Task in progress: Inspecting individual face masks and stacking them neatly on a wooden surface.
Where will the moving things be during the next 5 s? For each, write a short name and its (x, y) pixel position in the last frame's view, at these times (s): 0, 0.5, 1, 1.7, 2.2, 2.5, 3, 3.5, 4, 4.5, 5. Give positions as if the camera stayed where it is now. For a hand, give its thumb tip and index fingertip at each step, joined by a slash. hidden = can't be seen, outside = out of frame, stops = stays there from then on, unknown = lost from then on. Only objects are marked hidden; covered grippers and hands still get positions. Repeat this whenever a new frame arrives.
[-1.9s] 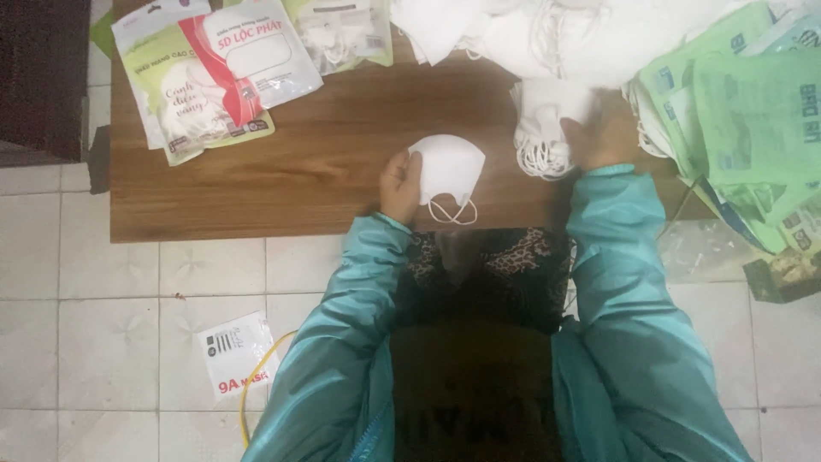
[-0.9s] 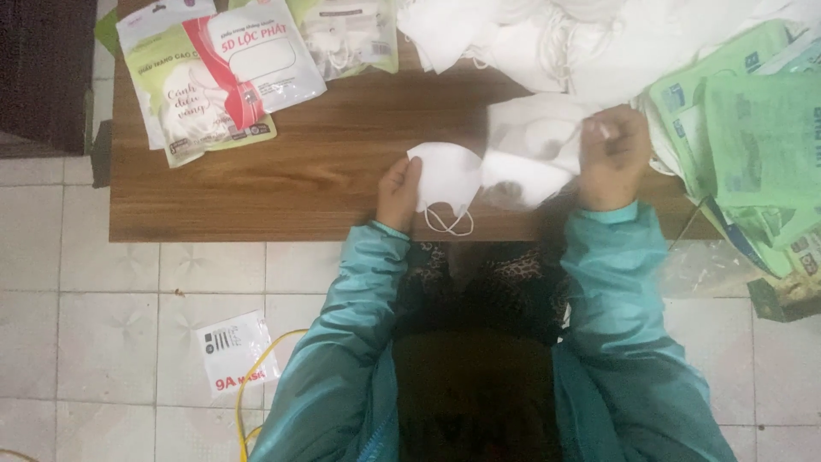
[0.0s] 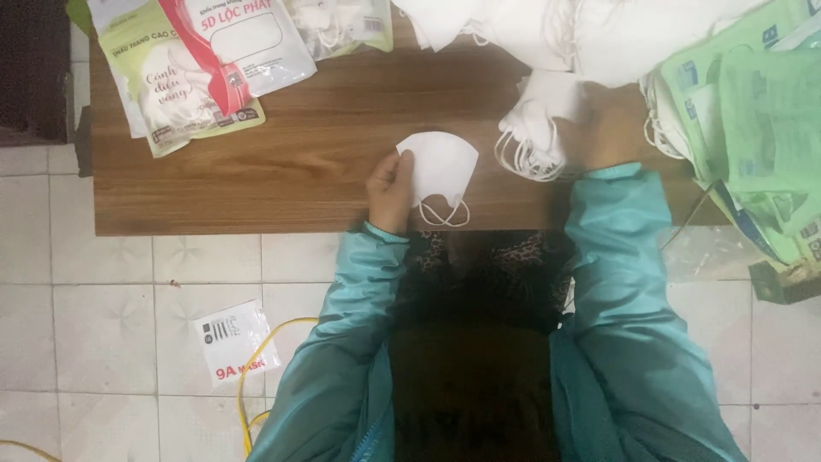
stack of white face masks: (439, 164) (445, 168) (449, 174) (451, 171) (444, 165) (442, 169) (454, 177) (459, 181) (452, 174) stops
white face mask: (552, 100) (566, 104) (479, 175) hidden hidden hidden hidden hidden hidden hidden hidden
white face mask: hidden hidden (566, 103) (551, 111) (548, 110) (505, 160) (468, 175) (464, 182) hidden hidden hidden
white face mask: hidden hidden hidden hidden hidden (565, 105) (565, 105) (565, 105) (553, 113) (550, 116) (545, 115)
left hand: (407, 159)/(409, 153) (410, 158)/(408, 151) (428, 159)/(431, 153) (420, 166)/(419, 151) (416, 164)/(414, 152) (416, 159)/(418, 151) (427, 163)/(429, 156) (433, 166)/(431, 156) (414, 164)/(413, 151) stops
right hand: (555, 119)/(577, 86) (596, 93)/(601, 89) (492, 155)/(498, 145) (562, 113)/(579, 103) (586, 107)/(592, 102) (526, 142)/(534, 123) (493, 156)/(494, 149) (484, 162)/(487, 156) (574, 120)/(600, 86) (568, 125)/(592, 102) (573, 120)/(589, 93)

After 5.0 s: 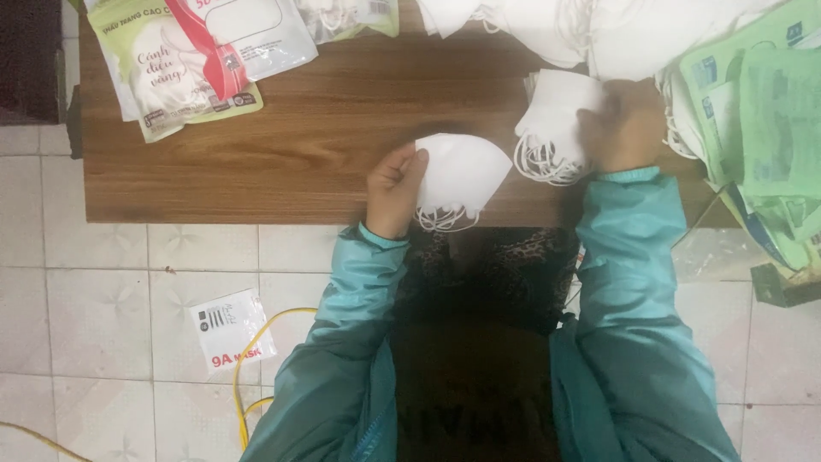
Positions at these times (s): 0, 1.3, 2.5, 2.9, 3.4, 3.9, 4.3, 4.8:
white face mask: hidden (562, 111) (480, 177) hidden hidden hidden hidden hidden
left hand: (421, 159)/(420, 146) (423, 162)/(424, 147) (436, 150)/(438, 140) (411, 142)/(410, 131) (423, 148)/(422, 138) (426, 154)/(428, 143) (441, 159)/(422, 123) (433, 164)/(435, 150)
right hand: (588, 114)/(608, 85) (610, 99)/(613, 95) (505, 141)/(512, 130) (484, 175)/(501, 137) (522, 161)/(519, 156) (499, 162)/(502, 150) (498, 166)/(502, 155) (579, 116)/(612, 78)

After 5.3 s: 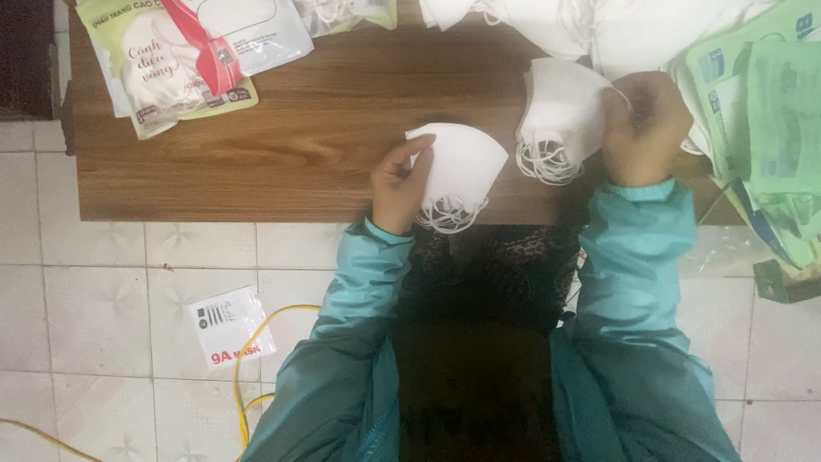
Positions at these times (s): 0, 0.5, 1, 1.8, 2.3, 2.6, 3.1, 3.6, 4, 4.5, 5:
white face mask: (564, 103) (468, 177) hidden hidden hidden hidden hidden hidden hidden hidden hidden
white face mask: hidden (574, 108) (561, 108) (559, 111) (546, 116) (558, 111) (486, 172) (473, 182) hidden hidden hidden
white face mask: hidden hidden hidden hidden hidden hidden (564, 107) (564, 107) (552, 114) (549, 114) (544, 116)
right hand: (613, 97)/(621, 90) (495, 151)/(499, 142) (575, 113)/(610, 72) (595, 96)/(602, 83) (582, 111)/(590, 108) (607, 100)/(611, 101) (514, 150)/(513, 139) (491, 154)/(488, 144) (576, 116)/(586, 106) (571, 132)/(599, 114) (567, 123)/(582, 111)

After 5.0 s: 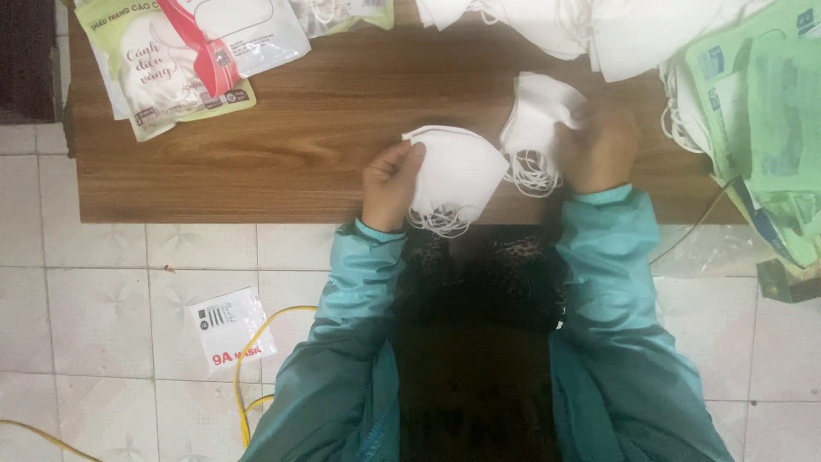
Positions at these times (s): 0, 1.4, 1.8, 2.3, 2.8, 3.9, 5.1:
white face mask: (541, 113) (460, 174) hidden hidden hidden hidden hidden
white face mask: hidden (552, 114) (543, 112) (543, 112) (495, 160) hidden hidden
right hand: (564, 120)/(579, 108) (462, 167)/(473, 151) (559, 115)/(588, 95) (576, 105)/(595, 103) (524, 140)/(534, 135) (543, 123)/(581, 95) (570, 106)/(588, 101)

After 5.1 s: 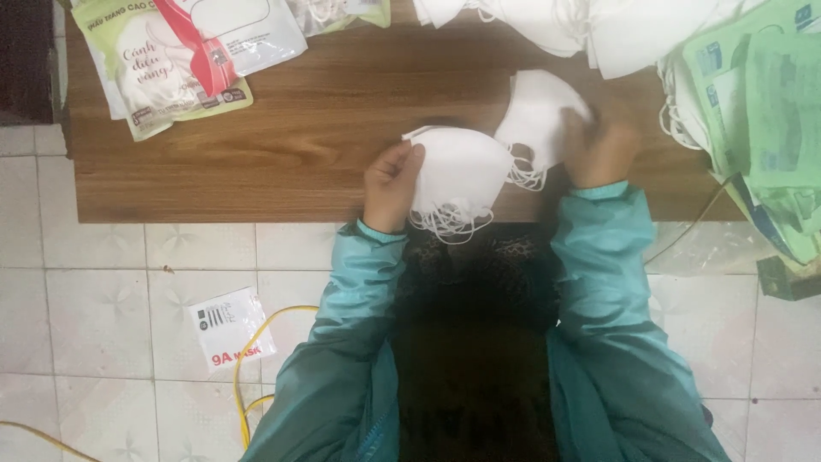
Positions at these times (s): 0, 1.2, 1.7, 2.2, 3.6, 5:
stack of white face masks: (458, 169) (456, 171) (459, 169) (459, 169) (454, 161) (471, 64)
white face mask: (541, 112) (461, 175) hidden hidden hidden hidden
white face mask: hidden hidden hidden hidden (543, 111) (478, 58)
left hand: (416, 148)/(417, 144) (424, 151)/(422, 144) (419, 153)/(416, 142) (417, 148)/(418, 144) (410, 141)/(409, 139) (423, 34)/(427, 24)
right hand: (570, 105)/(587, 100) (477, 148)/(485, 144) (548, 128)/(585, 79) (537, 123)/(579, 94) (534, 125)/(585, 87) (510, 45)/(518, 25)

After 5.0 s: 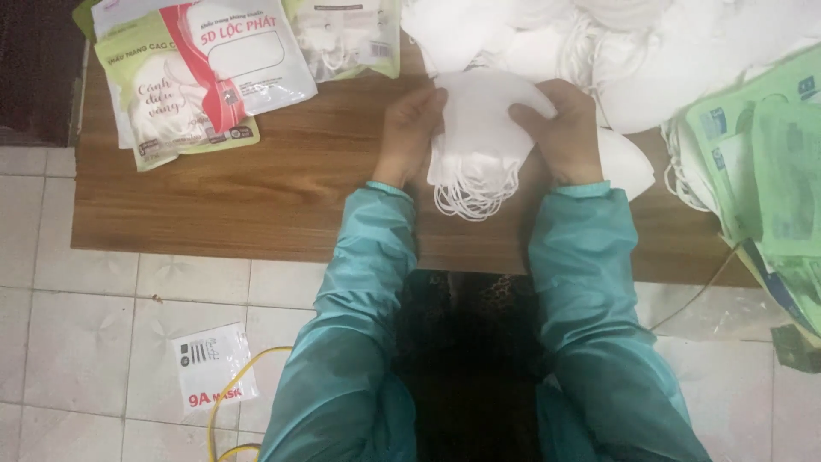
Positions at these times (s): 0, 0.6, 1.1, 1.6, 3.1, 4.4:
stack of white face masks: (481, 126) (481, 117) (472, 138) stops
small bunch of white face masks: (623, 163) (623, 163) (586, 154) (470, 186) (467, 202) (471, 199)
white face mask: hidden hidden hidden (564, 171) (478, 200) hidden
white face mask: hidden hidden hidden hidden (578, 172) (557, 205)
left hand: (440, 98)/(443, 91) (445, 90)/(449, 82) (421, 121)/(426, 112) (425, 160)/(430, 157) (443, 175)/(442, 165) (438, 177)/(439, 165)
right hand: (517, 113)/(525, 97) (502, 106)/(512, 81) (590, 161)/(623, 134) (584, 165)/(601, 146) (491, 187)/(500, 179) (587, 203)/(593, 181)

